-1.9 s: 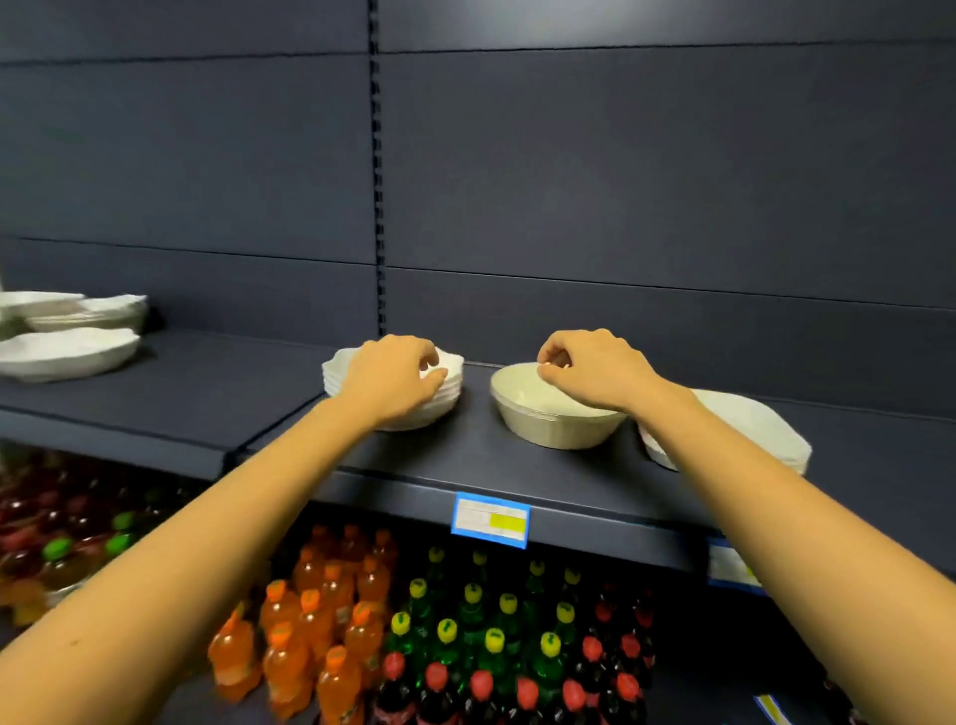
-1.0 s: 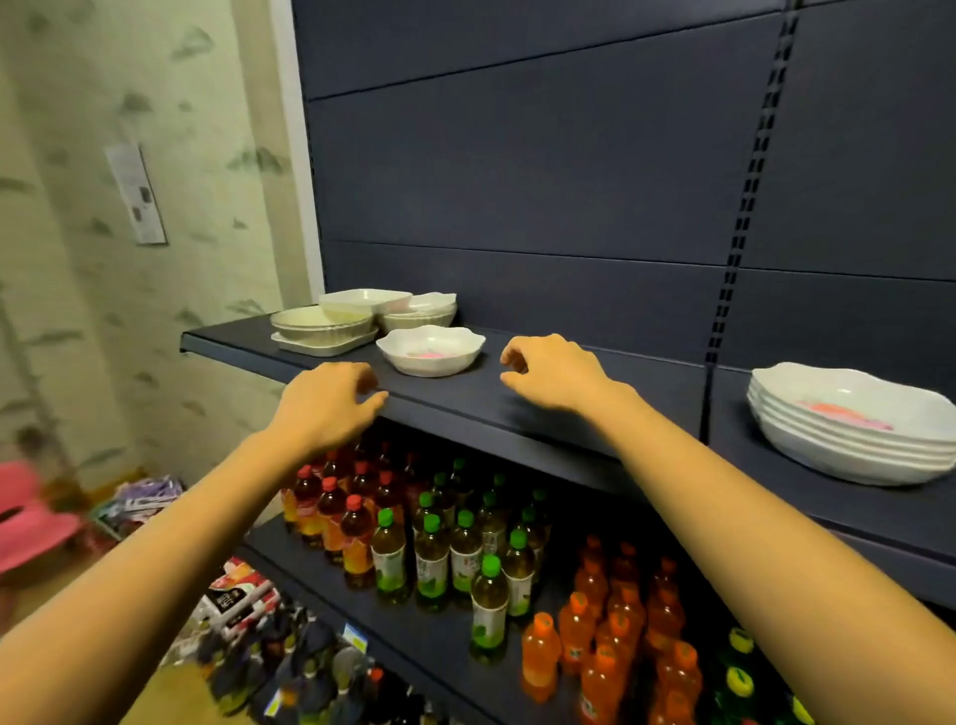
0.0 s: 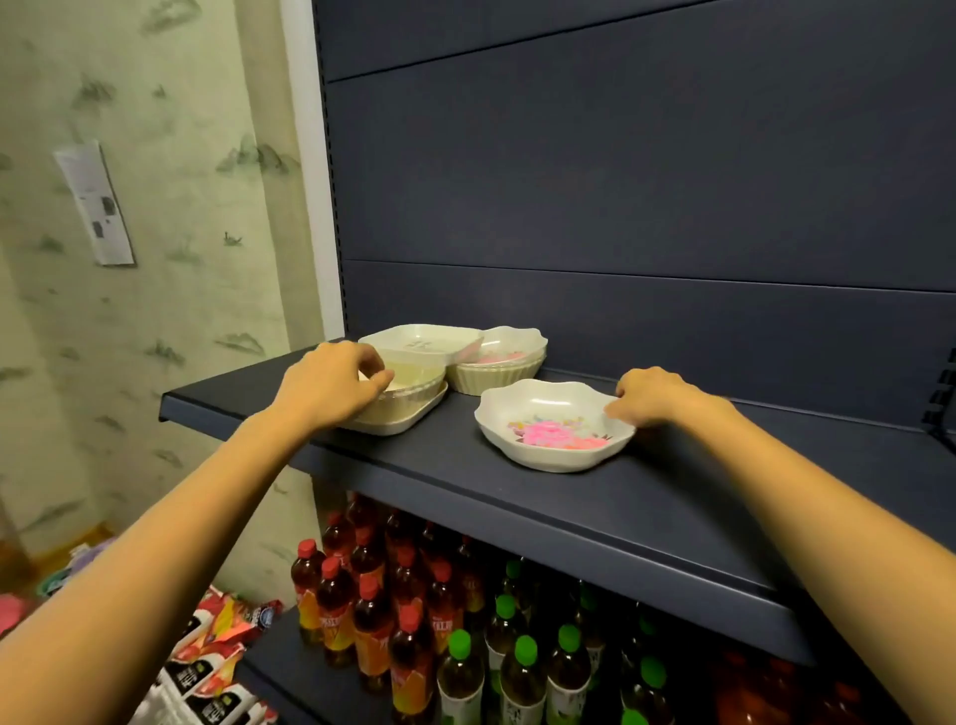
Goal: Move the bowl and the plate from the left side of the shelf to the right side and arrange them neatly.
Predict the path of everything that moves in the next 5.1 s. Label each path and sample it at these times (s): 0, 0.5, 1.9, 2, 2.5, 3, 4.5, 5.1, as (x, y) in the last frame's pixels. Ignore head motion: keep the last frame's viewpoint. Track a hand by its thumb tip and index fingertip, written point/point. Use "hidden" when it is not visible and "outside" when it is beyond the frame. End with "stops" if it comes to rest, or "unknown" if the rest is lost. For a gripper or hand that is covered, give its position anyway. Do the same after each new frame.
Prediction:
white scalloped bowl with pink flowers: (553, 426) (552, 379) (770, 452) (879, 497) outside outside outside outside
square plate with calligraphy and orange drawing: (423, 344) (418, 342) (561, 346) (613, 361) (918, 448) outside outside hidden
left hand: (392, 366)/(384, 371) (365, 321)/(358, 338) (504, 321)/(509, 330) (550, 334)/(556, 340) (797, 416)/(800, 425) (905, 385)/(893, 389) outside outside
right hand: (619, 412)/(624, 420) (620, 372)/(615, 383) (936, 467)/(926, 497) outside unknown

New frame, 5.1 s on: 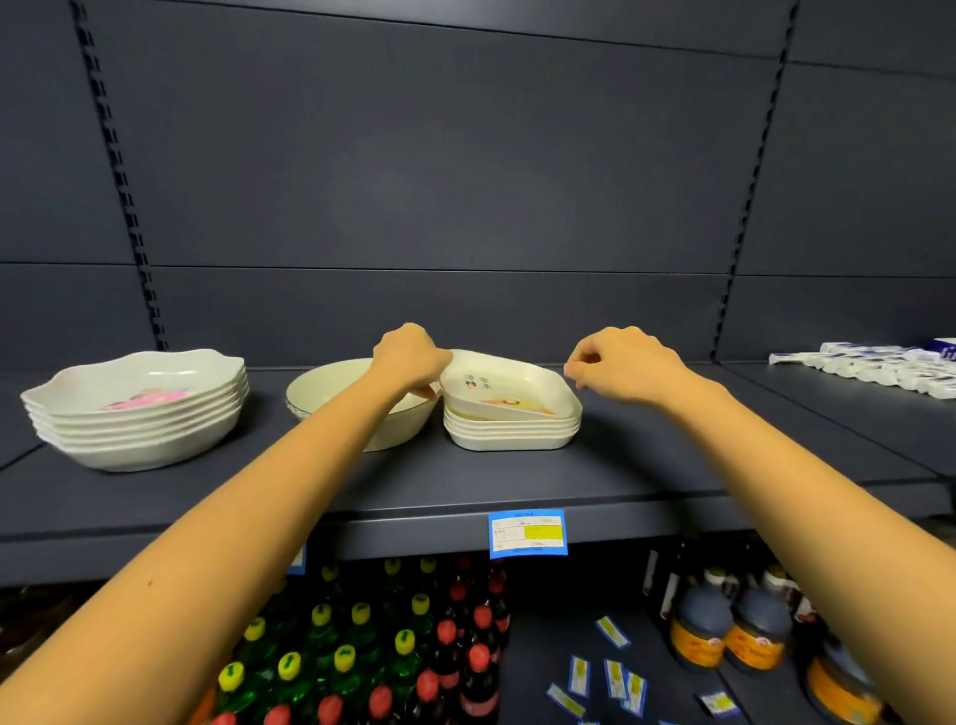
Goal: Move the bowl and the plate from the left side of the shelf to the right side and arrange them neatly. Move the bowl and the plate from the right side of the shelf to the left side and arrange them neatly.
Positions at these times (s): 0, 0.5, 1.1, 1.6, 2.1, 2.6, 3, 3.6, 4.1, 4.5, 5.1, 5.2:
left hand: (441, 351)/(441, 366) (243, 355)/(239, 356) outside outside outside outside outside outside outside outside outside outside
right hand: (572, 361)/(561, 372) (385, 351)/(379, 358) outside outside outside outside outside outside outside outside outside outside

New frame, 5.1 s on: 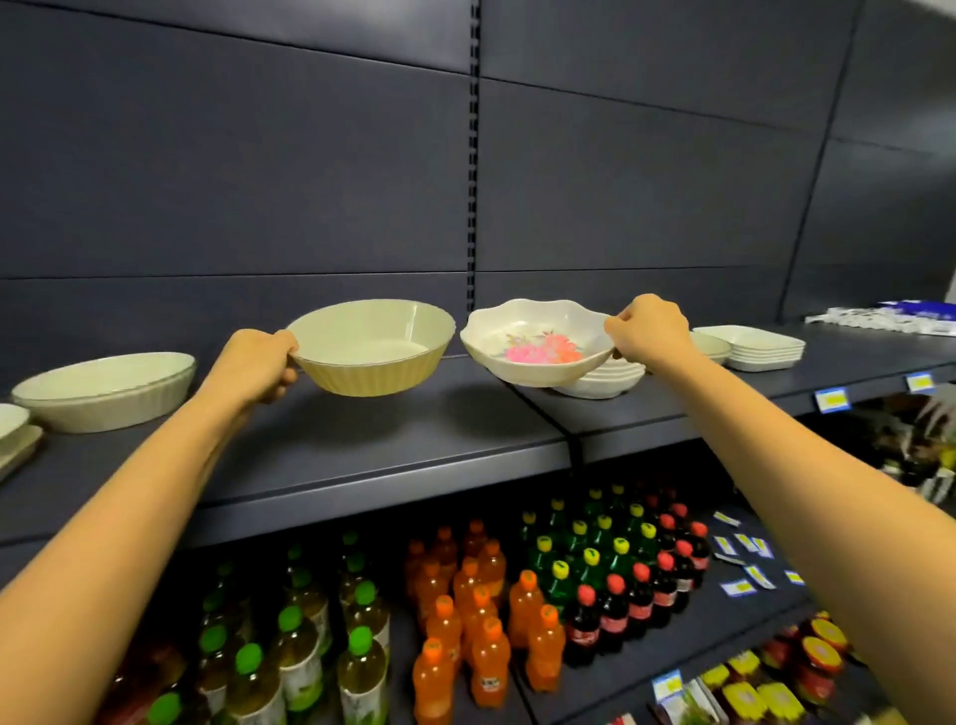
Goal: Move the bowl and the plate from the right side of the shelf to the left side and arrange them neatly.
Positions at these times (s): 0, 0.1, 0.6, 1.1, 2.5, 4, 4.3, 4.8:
cream ribbed bowl: (370, 345) (419, 349) (535, 319) (521, 288) (689, 333) hidden hidden hidden
white scalloped bowl with pink flowers: (538, 342) (587, 349) (675, 333) (603, 325) (593, 338) stops
left hand: (289, 343)/(298, 365) (344, 345)/(352, 366) (479, 314)/(491, 328) (478, 287)/(490, 299) (662, 325)/(673, 333) (345, 454)/(285, 465) (151, 509)/(86, 531) outside
right hand: (620, 325)/(616, 342) (670, 329)/(669, 348) (752, 318)/(747, 335) (668, 320)/(658, 328) (774, 303)/(769, 315) (474, 377)/(451, 376) (353, 404)/(337, 403) (216, 373)/(219, 371)

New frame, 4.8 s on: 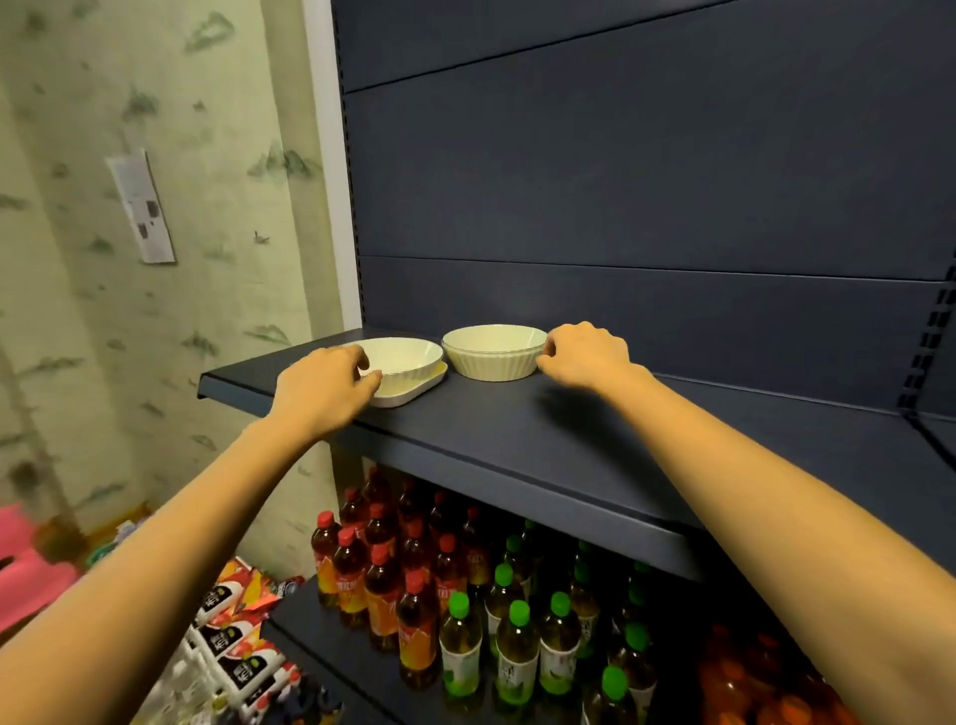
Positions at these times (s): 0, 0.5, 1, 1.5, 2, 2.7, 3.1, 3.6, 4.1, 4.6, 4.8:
cream ribbed bowl: (397, 363) (397, 363) (397, 363) (382, 362) (404, 312) (749, 396) outside outside outside outside outside
cream ribbed bowl: (494, 342) (494, 342) (493, 335) (507, 317) (566, 325) outside hidden hidden hidden hidden outside
left hand: (380, 357)/(365, 356) (367, 318)/(356, 322) (356, 321)/(337, 334) (361, 347)/(348, 353) (374, 290)/(373, 301) (646, 357)/(650, 373) (932, 391)/(944, 410) outside outside outside outside
right hand: (546, 354)/(551, 353) (534, 336)/(552, 344) (539, 319)/(546, 328) (557, 309)/(569, 330) (651, 322)/(644, 359) outside unknown

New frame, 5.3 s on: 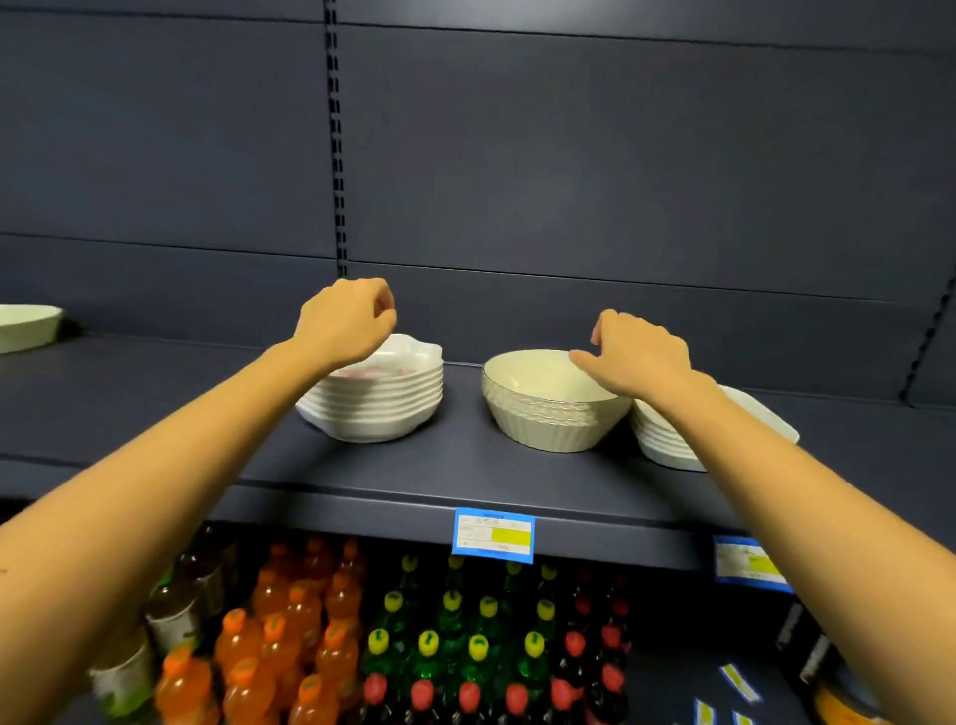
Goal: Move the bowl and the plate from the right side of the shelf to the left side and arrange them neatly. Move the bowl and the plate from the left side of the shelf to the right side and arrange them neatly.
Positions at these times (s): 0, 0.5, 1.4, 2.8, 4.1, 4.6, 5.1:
cream ribbed bowl: (25, 327) (25, 327) (25, 327) outside (72, 392) (313, 467) (531, 398)
square plate with colorful cartoon print: outside outside outside outside outside (173, 367) (339, 338)
left hand: (387, 301)/(389, 300) (117, 337)/(110, 329) outside outside outside (115, 329)/(128, 352) (290, 311)/(277, 319)
right hand: (577, 345)/(603, 334) (290, 344)/(294, 320) outside outside (60, 423)/outside (347, 538)/(338, 534) (630, 440)/(586, 447)

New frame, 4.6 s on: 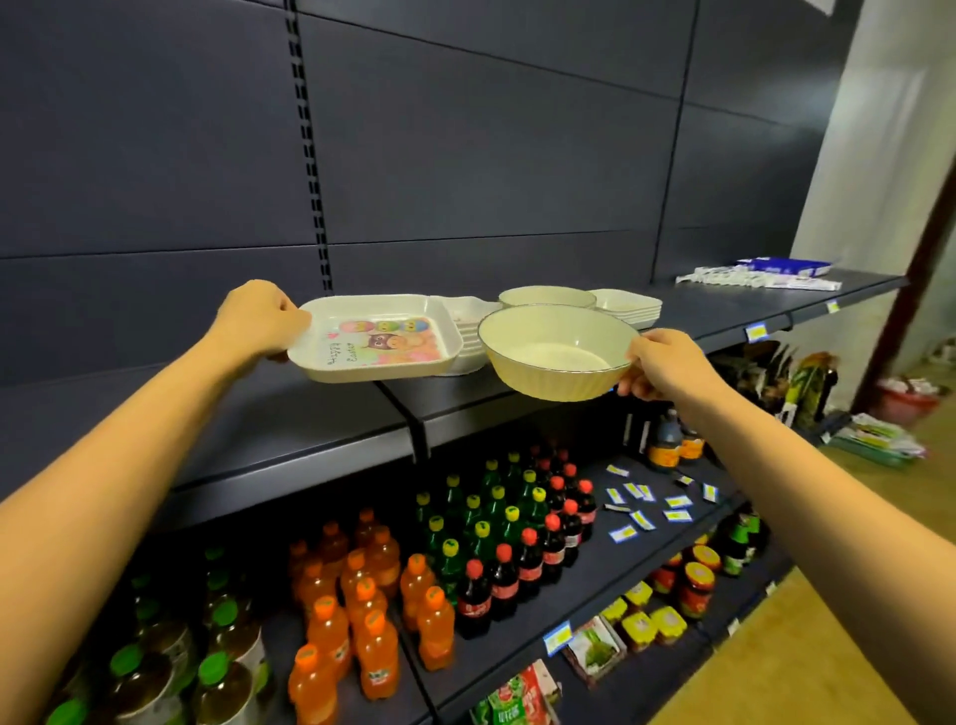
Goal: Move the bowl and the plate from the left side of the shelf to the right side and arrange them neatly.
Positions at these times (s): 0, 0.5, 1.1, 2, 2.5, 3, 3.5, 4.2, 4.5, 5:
cream ribbed bowl: (559, 351) (609, 293) (547, 297) (531, 301) stops
square plate with colorful cartoon print: (375, 338) (468, 291) (466, 276) (630, 280) (636, 292) (636, 292) (648, 293) (726, 283) (730, 281) (739, 278)
stack of white square plates: (635, 317) (635, 317) (635, 317) (635, 317) (635, 317) (635, 317) (650, 315) (735, 300) (741, 297) (749, 293)
left hand: (290, 322)/(290, 345) (402, 282)/(407, 288) (409, 269)/(412, 280) (577, 272)/(582, 278) (579, 275)/(572, 277) (633, 290)/(613, 283) (616, 313)/(632, 308) (701, 297)/(693, 299) (711, 286)/(701, 293) (624, 267)/(604, 255)
right hand: (634, 355)/(617, 362) (667, 297)/(656, 304) (590, 281)/(594, 297) (674, 270)/(670, 286) (661, 276)/(664, 289) (638, 292)/(633, 300) (655, 305)/(646, 306) (733, 295)/(722, 292) (729, 289)/(718, 294) (660, 267)/(642, 255)

